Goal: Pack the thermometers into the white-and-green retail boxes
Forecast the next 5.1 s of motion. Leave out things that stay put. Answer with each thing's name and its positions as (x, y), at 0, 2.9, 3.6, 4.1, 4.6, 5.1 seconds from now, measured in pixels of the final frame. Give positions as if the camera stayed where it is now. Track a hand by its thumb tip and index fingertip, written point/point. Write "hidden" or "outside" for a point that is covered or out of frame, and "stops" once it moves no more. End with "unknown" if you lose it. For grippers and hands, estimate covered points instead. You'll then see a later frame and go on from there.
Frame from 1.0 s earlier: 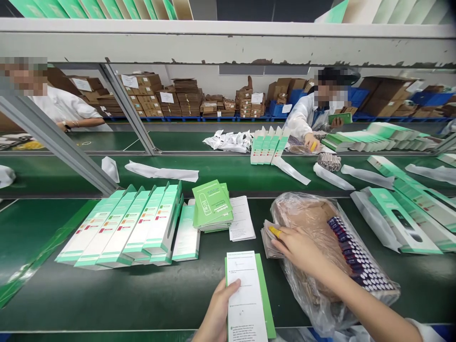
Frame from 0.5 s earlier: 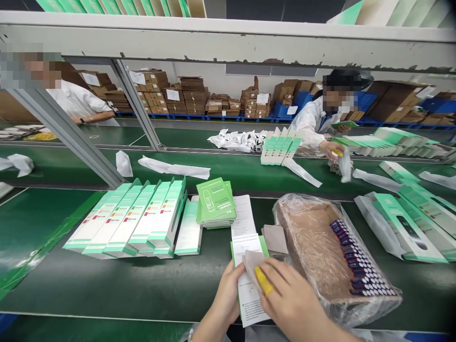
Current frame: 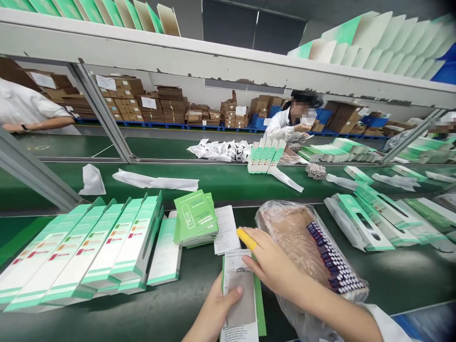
green manual with white leaflet: (242, 299) hidden (234, 306) (236, 297) (246, 280) (250, 268)
thermometer in white sleeve: hidden (281, 279) (246, 311) (242, 304) (251, 291) (250, 296)
right hand: (245, 260)/(236, 242) (291, 261)/(290, 238) (242, 277)/(239, 256) (245, 276)/(240, 257) (245, 270)/(243, 257) (254, 260)/(250, 251)

